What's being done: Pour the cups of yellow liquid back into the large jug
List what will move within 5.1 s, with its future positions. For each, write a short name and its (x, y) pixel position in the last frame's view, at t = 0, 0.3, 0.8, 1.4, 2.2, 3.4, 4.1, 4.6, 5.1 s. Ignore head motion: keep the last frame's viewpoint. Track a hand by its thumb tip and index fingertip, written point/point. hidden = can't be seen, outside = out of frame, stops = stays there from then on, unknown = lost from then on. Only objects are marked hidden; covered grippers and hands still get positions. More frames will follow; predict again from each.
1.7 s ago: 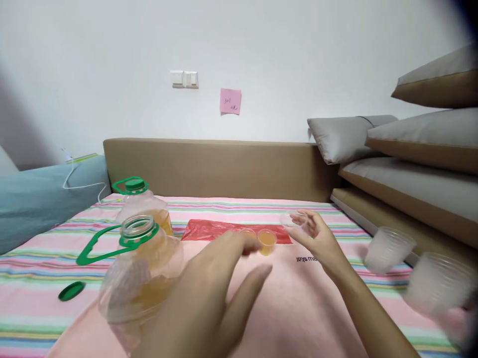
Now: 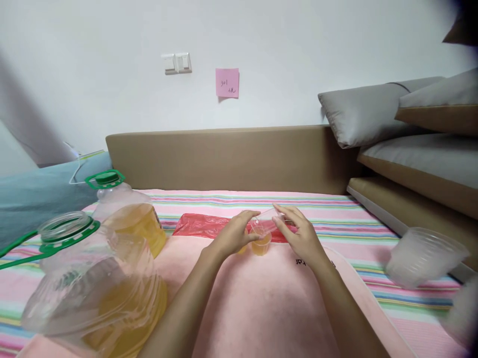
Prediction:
left hand: (262, 236)/(263, 213) (262, 234)/(264, 212) (262, 233)/(265, 210) (264, 235)/(264, 209) (263, 233)/(264, 210) (263, 233)/(265, 216) (253, 229)/(241, 201) (221, 244)/(219, 224) (220, 247)/(219, 228)
right hand: (276, 216)/(275, 200) (277, 215)/(277, 199) (277, 215)/(277, 199) (275, 213)/(292, 189) (271, 219)/(273, 199) (284, 209)/(279, 193) (274, 215)/(273, 201) stops

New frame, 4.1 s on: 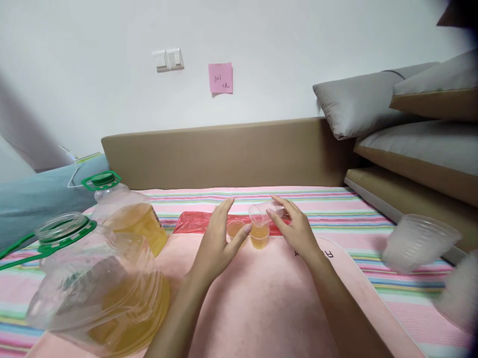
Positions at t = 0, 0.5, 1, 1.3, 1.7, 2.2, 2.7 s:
clear plastic cup: (263, 214) (262, 213) (261, 214) (260, 214) (272, 208) (261, 215) (271, 218)
left hand: (250, 223)/(237, 197) (219, 239)/(217, 220) (218, 242)/(217, 224) (218, 243)/(217, 226) (219, 243)/(219, 227) (216, 244)/(217, 229) (247, 253)/(250, 257)
right hand: (271, 209)/(270, 195) (270, 211)/(270, 196) (270, 211)/(271, 195) (268, 214)/(267, 199) (280, 205)/(287, 199) (266, 217)/(274, 203) (275, 223)/(285, 224)

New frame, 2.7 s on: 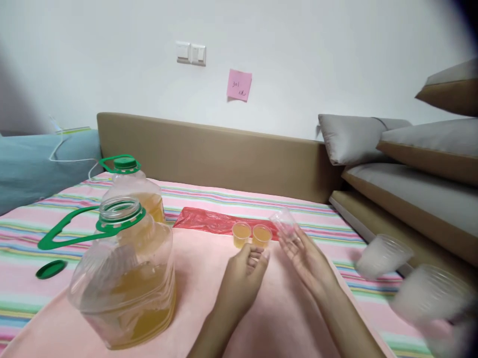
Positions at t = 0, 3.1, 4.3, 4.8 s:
left hand: (267, 251)/(265, 256) (316, 335)/(303, 349) (293, 346)/(269, 352) unknown
right hand: (292, 227)/(293, 230) (472, 317)/outside (255, 241)/(262, 229) (260, 239)/(270, 229)

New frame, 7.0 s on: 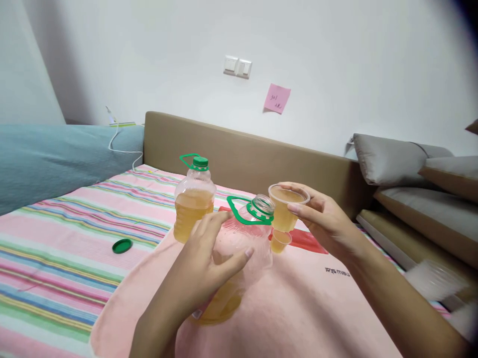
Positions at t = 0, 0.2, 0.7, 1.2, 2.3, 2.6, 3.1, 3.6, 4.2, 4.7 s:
clear plastic cup: (287, 208) (287, 207) (286, 203) (283, 200) (277, 195) (276, 196) (279, 194) (280, 194) (280, 192) (278, 190)
right hand: (286, 204)/(278, 188) (285, 204)/(280, 187) (282, 206)/(279, 181) (278, 207)/(275, 180) (274, 210)/(269, 176) (274, 210)/(268, 176) (276, 212)/(270, 175) (279, 212)/(270, 173) (278, 212)/(268, 171) (279, 210)/(265, 169)

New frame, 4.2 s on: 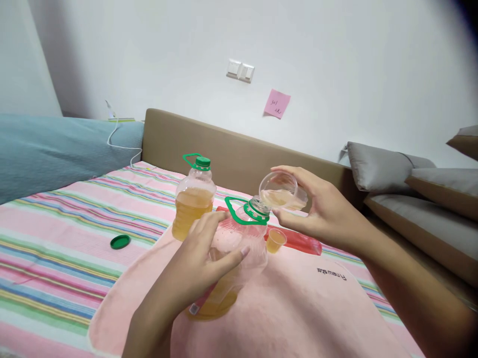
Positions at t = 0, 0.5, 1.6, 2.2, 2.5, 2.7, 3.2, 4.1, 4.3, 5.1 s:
clear plastic cup: (282, 193) (281, 191) (269, 186) (259, 189) (252, 192) (249, 194) (249, 196) (315, 215) (315, 219) (300, 215)
large open plastic jug with green handle: (230, 262) (229, 262) (226, 262) (224, 262) (224, 262) (223, 262) (223, 262) (232, 248) stops
left hand: (245, 245)/(234, 213) (244, 247)/(233, 212) (240, 246)/(229, 212) (236, 248)/(227, 214) stops
right hand: (277, 212)/(270, 174) (278, 210)/(267, 172) (263, 209)/(252, 171) (267, 199)/(239, 181) (262, 198)/(229, 193) (260, 196)/(226, 198) (256, 197)/(226, 200) (308, 214)/(314, 201) (308, 220)/(314, 204) (296, 226)/(305, 202)

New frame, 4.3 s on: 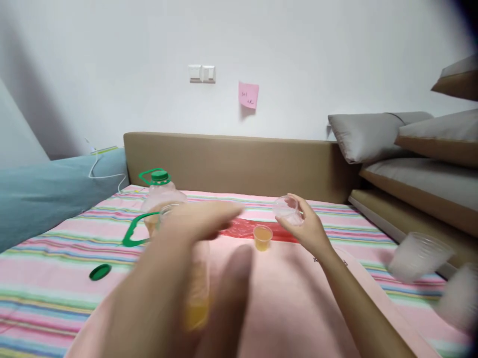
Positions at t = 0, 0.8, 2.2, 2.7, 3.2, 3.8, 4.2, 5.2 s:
clear plastic cup: (288, 212) (276, 209) (270, 215) stops
left hand: (207, 249)/(205, 205) (276, 217)/(268, 204) (267, 229)/(259, 213) (269, 231)/(259, 209) (266, 228)/(258, 210) (265, 229)/(258, 210) (264, 230)/(259, 210) (267, 222)/(257, 205)
right hand: (279, 215)/(287, 196) (275, 222)/(279, 194) (278, 209)/(271, 201) (278, 208)/(277, 195) (279, 210)/(276, 197) (277, 210)/(277, 193) (279, 212)/(276, 199) (278, 210)/(275, 204)

